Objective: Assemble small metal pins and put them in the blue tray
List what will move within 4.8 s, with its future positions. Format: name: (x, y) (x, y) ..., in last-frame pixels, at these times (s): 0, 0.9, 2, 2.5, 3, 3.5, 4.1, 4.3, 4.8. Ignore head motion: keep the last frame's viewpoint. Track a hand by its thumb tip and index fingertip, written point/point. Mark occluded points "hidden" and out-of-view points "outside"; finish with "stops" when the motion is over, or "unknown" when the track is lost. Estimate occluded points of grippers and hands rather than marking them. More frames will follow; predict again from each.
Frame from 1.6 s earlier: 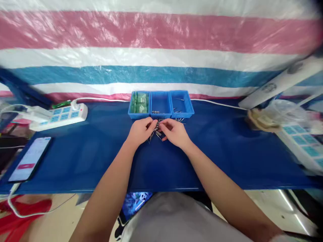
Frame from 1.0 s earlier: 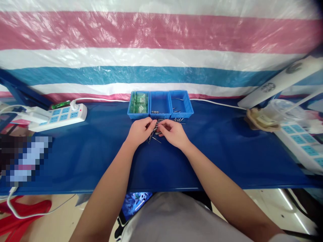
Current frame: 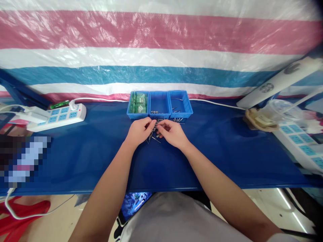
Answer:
left hand: (155, 122)/(149, 129) (155, 121)/(149, 129) (157, 129)/(160, 126) (157, 128)/(157, 125) (157, 127)/(157, 125) (158, 124)/(157, 125) (159, 126)/(158, 123) (159, 127)/(159, 123) (158, 124)/(157, 123)
right hand: (157, 126)/(156, 127) (157, 125)/(158, 126) (165, 116)/(165, 119) (163, 118)/(163, 120) (163, 118)/(163, 119) (158, 124)/(160, 121) stops

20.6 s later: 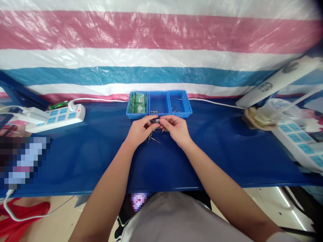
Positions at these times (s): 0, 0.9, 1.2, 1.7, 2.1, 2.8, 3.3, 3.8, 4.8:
left hand: (157, 125)/(157, 118) (157, 124)/(157, 122) (158, 124)/(157, 120) (156, 123)/(156, 125) (156, 123)/(157, 121) (156, 123)/(156, 123) (156, 123)/(156, 122) (157, 124)/(156, 121) (158, 125)/(157, 119)

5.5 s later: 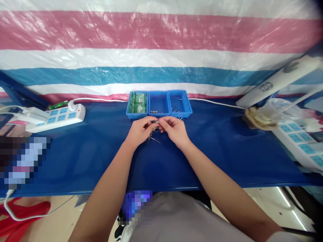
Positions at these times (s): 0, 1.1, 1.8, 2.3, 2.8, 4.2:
small metal pin assembly: (157, 122) (156, 121) (156, 121) (154, 121) (164, 106) (158, 112)
left hand: (157, 124)/(158, 121) (155, 123)/(154, 125) (156, 123)/(158, 121) (156, 122)/(154, 125) (150, 118)/(150, 120) (149, 118)/(150, 121)
right hand: (159, 120)/(158, 121) (156, 124)/(156, 120) (158, 122)/(161, 121) (155, 126)/(153, 121) (164, 109)/(162, 105) (162, 106)/(158, 106)

